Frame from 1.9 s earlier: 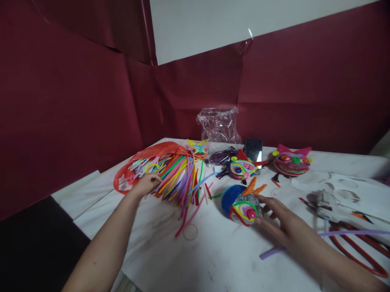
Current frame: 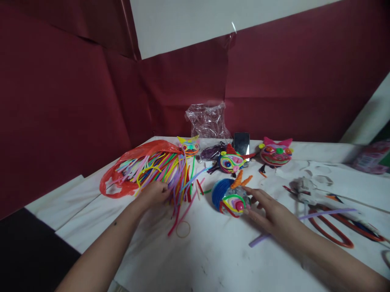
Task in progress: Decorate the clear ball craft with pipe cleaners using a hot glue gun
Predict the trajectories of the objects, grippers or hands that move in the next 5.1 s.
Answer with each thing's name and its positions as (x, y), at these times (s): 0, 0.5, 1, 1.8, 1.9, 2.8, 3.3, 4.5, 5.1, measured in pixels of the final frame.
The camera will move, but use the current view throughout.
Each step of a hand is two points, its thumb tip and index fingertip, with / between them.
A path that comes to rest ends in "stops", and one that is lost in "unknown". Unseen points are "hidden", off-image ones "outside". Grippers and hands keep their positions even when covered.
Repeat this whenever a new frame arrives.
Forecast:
pink pipe cleaner: hidden hidden hidden (137, 113) (136, 110) (253, 182) (330, 228) (323, 232) (324, 235)
left hand: (170, 191)/(163, 197) (176, 199)/(174, 205) (176, 190)/(178, 197) (110, 141)/(113, 146) (115, 143)/(117, 149) (232, 204)/(222, 176) (231, 196)/(226, 180) (223, 189)/(220, 179) (232, 203)/(217, 178)
right hand: (246, 208)/(240, 189) (245, 208)/(240, 191) (246, 209)/(240, 192) (244, 207)/(238, 191) (247, 205)/(241, 191) (258, 194)/(247, 193) (253, 201)/(242, 198) (246, 201)/(238, 199) (245, 202)/(237, 200)

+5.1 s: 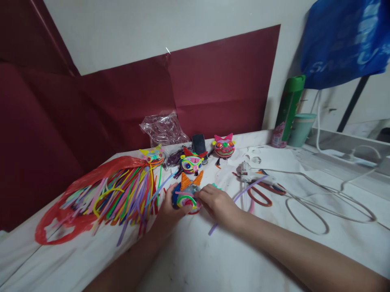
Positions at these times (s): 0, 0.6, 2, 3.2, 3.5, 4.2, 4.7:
pink pipe cleaner: (252, 207) (219, 167) (218, 172) stops
purple pipe cleaner: (236, 197) (236, 197) (236, 197) (229, 208) (218, 206) (218, 180) (215, 182)
left hand: (190, 205)/(178, 185) (176, 199)/(174, 183) (181, 203)/(177, 184) (183, 199)/(176, 182) (182, 201)/(175, 184) (189, 216)/(180, 188) (190, 214)/(179, 188)
right hand: (200, 200)/(194, 201) (235, 163)/(225, 164) (218, 190)/(213, 191) (250, 189)/(242, 191) (238, 189)/(232, 189) (223, 172)/(221, 174) (198, 199)/(200, 190)

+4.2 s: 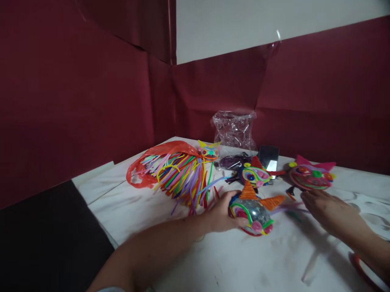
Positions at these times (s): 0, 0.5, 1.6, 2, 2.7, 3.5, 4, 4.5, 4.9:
purple pipe cleaner: (294, 209) (305, 210) stops
left hand: (249, 228)/(240, 192) (251, 227)/(239, 192) (252, 227)/(240, 192) (250, 225)/(239, 192) (251, 226)/(240, 192) (195, 182)/(193, 177) (189, 178)/(186, 175) (188, 172)/(187, 171) (187, 170)/(187, 169)
right hand: (302, 203)/(297, 203) (268, 218)/(267, 208) (266, 223)/(267, 211) (264, 222)/(265, 210) (265, 221)/(265, 210) (264, 221)/(263, 209) stops

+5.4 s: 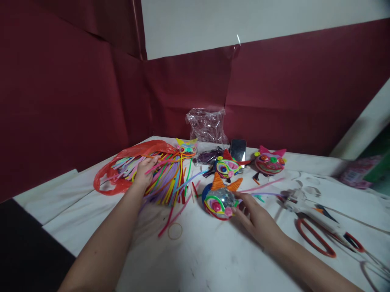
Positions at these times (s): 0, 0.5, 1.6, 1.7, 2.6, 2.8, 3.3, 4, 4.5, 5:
purple pipe cleaner: hidden hidden (295, 227) (285, 223) (229, 213) (228, 210) (226, 189) (227, 194) (243, 207) (234, 210)
left hand: (159, 157)/(160, 159) (182, 188)/(179, 191) (223, 220)/(223, 229) (225, 216)/(223, 225) (218, 210)/(229, 214) (220, 210)/(227, 214) (208, 186)/(206, 190) (205, 187)/(202, 194) (219, 205)/(219, 210) (222, 207)/(211, 213)
right hand: (233, 207)/(231, 196) (234, 207)/(231, 196) (240, 237)/(221, 224) (241, 228)/(227, 220) (240, 214)/(238, 223) (239, 214)/(238, 223) (249, 194)/(244, 197) (258, 203)/(252, 208) (267, 216)/(259, 212) (250, 214)/(251, 221)

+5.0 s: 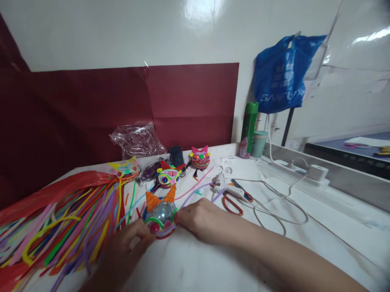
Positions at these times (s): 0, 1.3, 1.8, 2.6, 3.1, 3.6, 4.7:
clear ball craft with orange ears: (161, 217) (161, 217) (152, 213) (154, 216) (164, 225) (165, 226) (168, 227)
purple pipe cleaner: (167, 231) (197, 184) (195, 195) (198, 160) (178, 205) (174, 223) (227, 219)
left hand: (153, 237)/(145, 250) (164, 224)/(151, 204) (147, 216)/(142, 209) (152, 221)/(146, 211) (167, 233)/(152, 209) (174, 235)/(155, 208) (171, 239)/(163, 208)
right hand: (181, 226)/(183, 233) (208, 176)/(204, 176) (180, 213)/(177, 215) (202, 139)/(205, 142) (182, 199)/(182, 204) (177, 219)/(177, 225) (180, 223)/(179, 231)

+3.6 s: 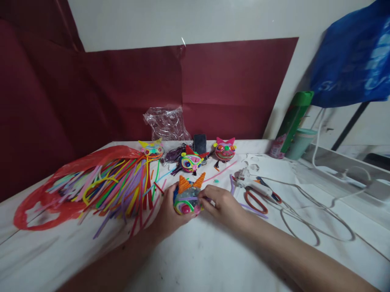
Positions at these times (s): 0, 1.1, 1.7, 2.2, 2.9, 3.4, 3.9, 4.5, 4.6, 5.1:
clear ball craft with orange ears: (188, 200) (192, 202) (188, 200) (186, 198) (186, 195) (186, 194) (185, 196) (174, 186) (175, 187) (177, 189)
purple pipe cleaner: (198, 200) (254, 208) (249, 207) (247, 208) (247, 212) (243, 206) (244, 210) (208, 180) (209, 180) (204, 175)
left hand: (195, 210)/(179, 184) (192, 213)/(187, 186) (182, 198)/(182, 183) (179, 193)/(178, 180) (179, 191)/(181, 182) (178, 188)/(175, 178) (188, 206)/(177, 182) (177, 188)/(162, 176) (178, 189)/(163, 176) (181, 192)/(167, 177)
right hand: (201, 197)/(200, 202) (203, 201)/(201, 207) (201, 200)/(199, 203) (200, 201)/(195, 199) (200, 200)/(190, 195) (201, 196)/(191, 191) (202, 198)/(192, 194) (249, 161)/(245, 162) (250, 173)/(248, 172) (248, 164)/(245, 163)

